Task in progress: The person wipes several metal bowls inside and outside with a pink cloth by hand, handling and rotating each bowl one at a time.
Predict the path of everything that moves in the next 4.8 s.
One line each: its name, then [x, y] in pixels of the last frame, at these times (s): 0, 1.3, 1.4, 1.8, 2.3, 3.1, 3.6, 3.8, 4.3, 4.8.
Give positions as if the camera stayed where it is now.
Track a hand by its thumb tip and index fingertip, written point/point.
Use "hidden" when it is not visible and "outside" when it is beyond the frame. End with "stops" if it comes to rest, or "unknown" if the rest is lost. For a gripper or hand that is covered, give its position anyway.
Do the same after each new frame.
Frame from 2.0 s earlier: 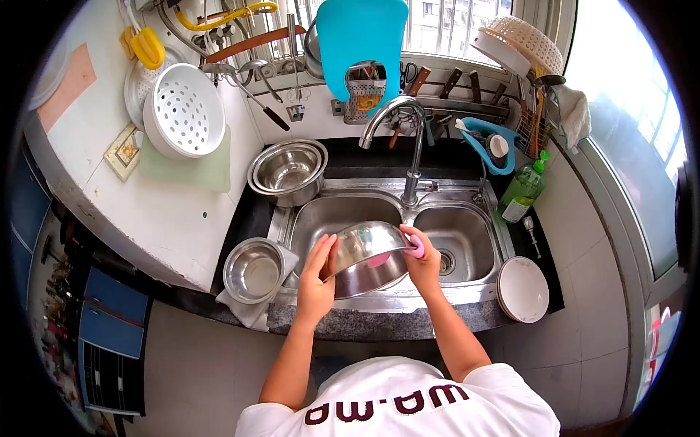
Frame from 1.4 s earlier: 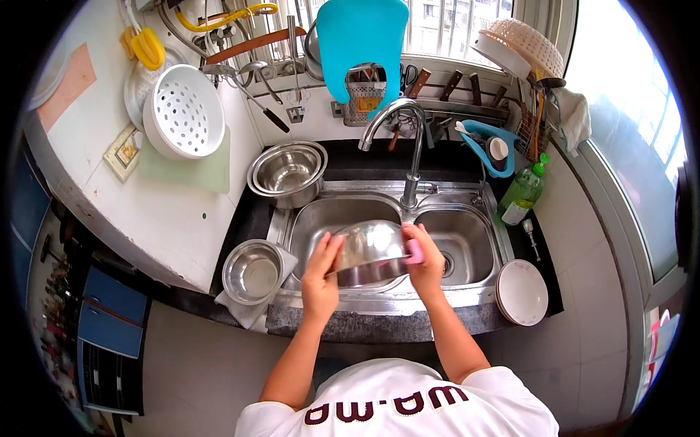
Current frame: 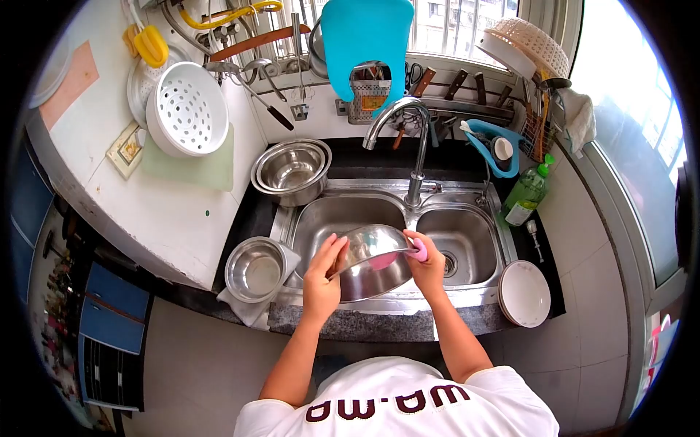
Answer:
pink cloth: [417, 250] [408, 254] [420, 249] [386, 269] [416, 251] [392, 269] [420, 254] [389, 273] [418, 254] [409, 260]
left hand: [344, 263]/[343, 240] [343, 266]/[350, 236] [339, 269]/[339, 236] [357, 266]/[362, 239] [336, 269]/[338, 235] [358, 271]/[366, 236] [341, 276]/[342, 243] [361, 280]/[362, 243] [340, 278]/[343, 246] [343, 275]/[354, 245]
right hand: [405, 250]/[408, 234] [402, 247]/[402, 232] [412, 251]/[412, 230] [388, 257]/[381, 248] [407, 247]/[408, 230] [392, 258]/[388, 246] [408, 256]/[411, 239] [390, 260]/[385, 251] [408, 255]/[410, 240] [400, 255]/[402, 241]

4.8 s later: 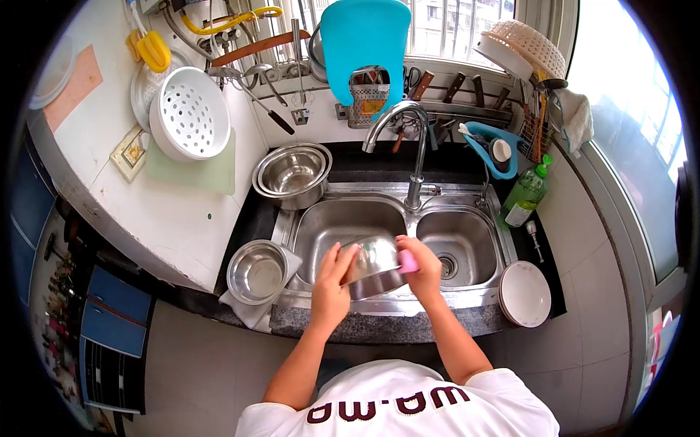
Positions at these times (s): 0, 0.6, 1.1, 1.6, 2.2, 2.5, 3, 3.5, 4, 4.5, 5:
pink cloth: [408, 261] [395, 271] [400, 267] [416, 254] [417, 254] [392, 269] [414, 253] [411, 258] [384, 274] [399, 266] [414, 256]
left hand: [344, 276]/[354, 246] [355, 279]/[366, 250] [361, 278]/[363, 243] [345, 276]/[349, 245] [338, 279]/[341, 242] [355, 276]/[363, 243] [340, 275]/[342, 240] [344, 276]/[350, 246] [358, 272]/[363, 245] [351, 276]/[358, 243] [338, 275]/[341, 240]
right hand: [400, 256]/[402, 242] [393, 261]/[390, 250] [399, 258]/[396, 247] [409, 253]/[409, 238] [408, 254]/[410, 240] [393, 259]/[389, 249] [407, 249]/[408, 236] [402, 258]/[402, 243] [386, 266]/[381, 255] [401, 260]/[395, 247] [409, 257]/[410, 241]

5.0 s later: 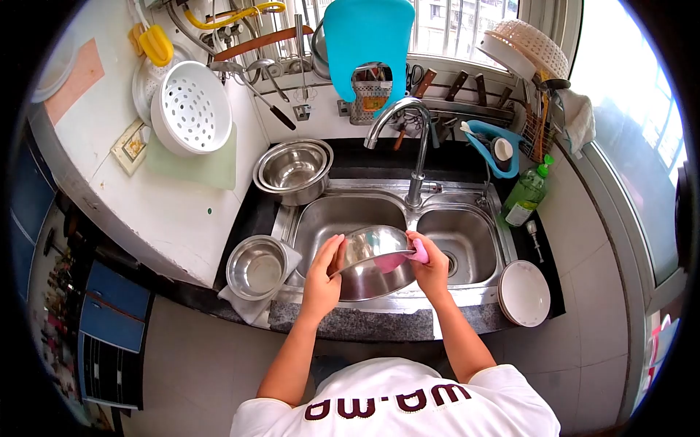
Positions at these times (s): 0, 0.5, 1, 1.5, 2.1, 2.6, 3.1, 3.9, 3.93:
pink cloth: [415, 253] [403, 259] [388, 268] [418, 251] [415, 251] [401, 259] [382, 270] [399, 259] [407, 254]
left hand: [338, 271]/[342, 236] [348, 268]/[356, 242] [356, 269]/[364, 241] [343, 272]/[343, 240] [335, 267]/[331, 240] [344, 274]/[352, 244] [357, 271]/[362, 243] [344, 269]/[350, 239] [341, 269]/[346, 239]
right hand: [409, 254]/[411, 238] [401, 257]/[398, 242] [390, 261]/[385, 250] [411, 250]/[413, 235] [408, 251]/[411, 234] [395, 259]/[392, 245] [388, 262]/[382, 250] [398, 256]/[395, 241] [402, 254]/[401, 239]

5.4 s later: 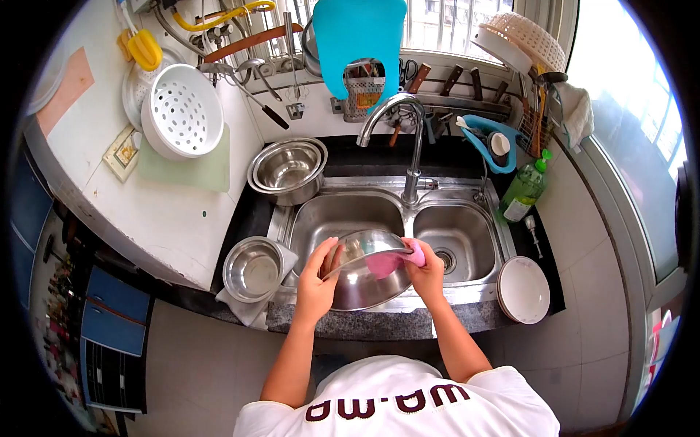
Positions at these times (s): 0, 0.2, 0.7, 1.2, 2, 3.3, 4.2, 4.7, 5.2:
left hand: [338, 270]/[336, 242] [347, 270]/[344, 237] [331, 268]/[328, 238] [332, 269]/[335, 242] [338, 270]/[334, 242] [333, 269]/[334, 244] [330, 258]/[325, 237] [345, 264]/[337, 233] [352, 268]/[361, 242]
right hand: [406, 255]/[407, 239] [399, 253]/[396, 240] [403, 256]/[405, 239] [401, 257]/[402, 240] [405, 259]/[408, 239] [404, 256]/[407, 240] [407, 258]/[412, 244] [408, 259]/[408, 241] [392, 253]/[388, 239]

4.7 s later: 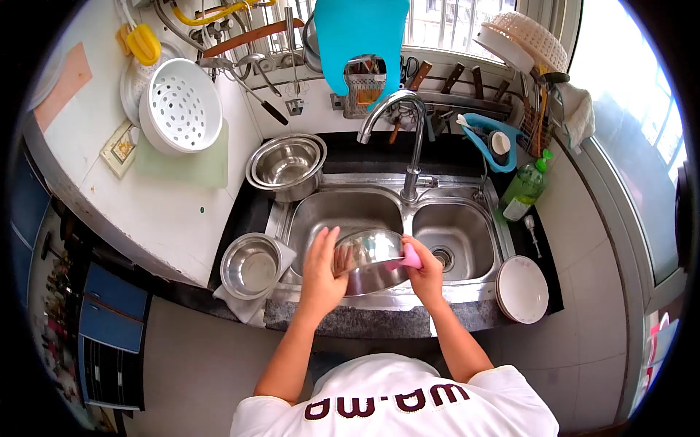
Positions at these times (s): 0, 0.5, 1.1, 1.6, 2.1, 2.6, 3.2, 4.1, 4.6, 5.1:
large stainless steel bowl: [371, 262] [371, 266] [374, 252] [372, 260] [370, 266] [370, 255] [370, 258] [371, 243] [373, 233] [363, 253]
pink cloth: [410, 257] [389, 258] [396, 247] [381, 271] [405, 248] [391, 254] [400, 254] [388, 254] [394, 251] [462, 222]
left hand: [344, 262]/[336, 230] [351, 266]/[360, 240] [336, 269]/[325, 240] [362, 278]/[360, 241] [338, 272]/[348, 246] [332, 268]/[323, 237] [346, 280]/[345, 239] [331, 268]/[309, 233] [357, 288]/[363, 276] [352, 278]/[351, 273]
right hand: [407, 257]/[407, 240] [392, 251]/[388, 237] [406, 243]/[405, 237] [384, 262]/[378, 249] [399, 250]/[398, 236] [401, 252]/[402, 245] [400, 249]/[396, 234] [395, 256]/[393, 251] [403, 256]/[401, 251] [469, 229]/[461, 221]

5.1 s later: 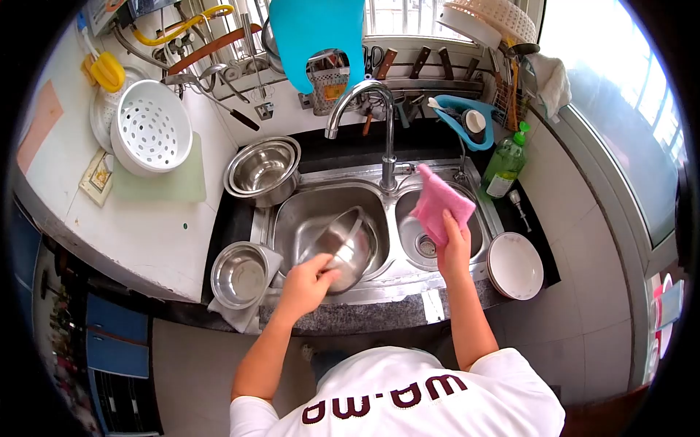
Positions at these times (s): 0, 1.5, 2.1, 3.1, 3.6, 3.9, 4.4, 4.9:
large stainless steel bowl: [343, 249] [327, 223] [332, 249] [328, 250] [332, 244] [332, 252] [337, 248] [372, 277]
pink cloth: [441, 205] [379, 263] [345, 237] [343, 253] [349, 243] [376, 237] [366, 243] [411, 216]
left hand: [336, 275]/[335, 270] [375, 260]/[367, 254] [327, 248]/[335, 250] [321, 241]/[324, 240] [340, 252]/[336, 250] [384, 300]/[352, 285] [367, 281]/[349, 276] [394, 343]/[376, 337]
right hand: [448, 212]/[441, 205] [381, 243]/[357, 250] [343, 274]/[344, 228] [365, 317]/[352, 305] [339, 271]/[344, 226] [367, 223]/[360, 201] [364, 256]/[366, 215] [394, 228]/[385, 199]

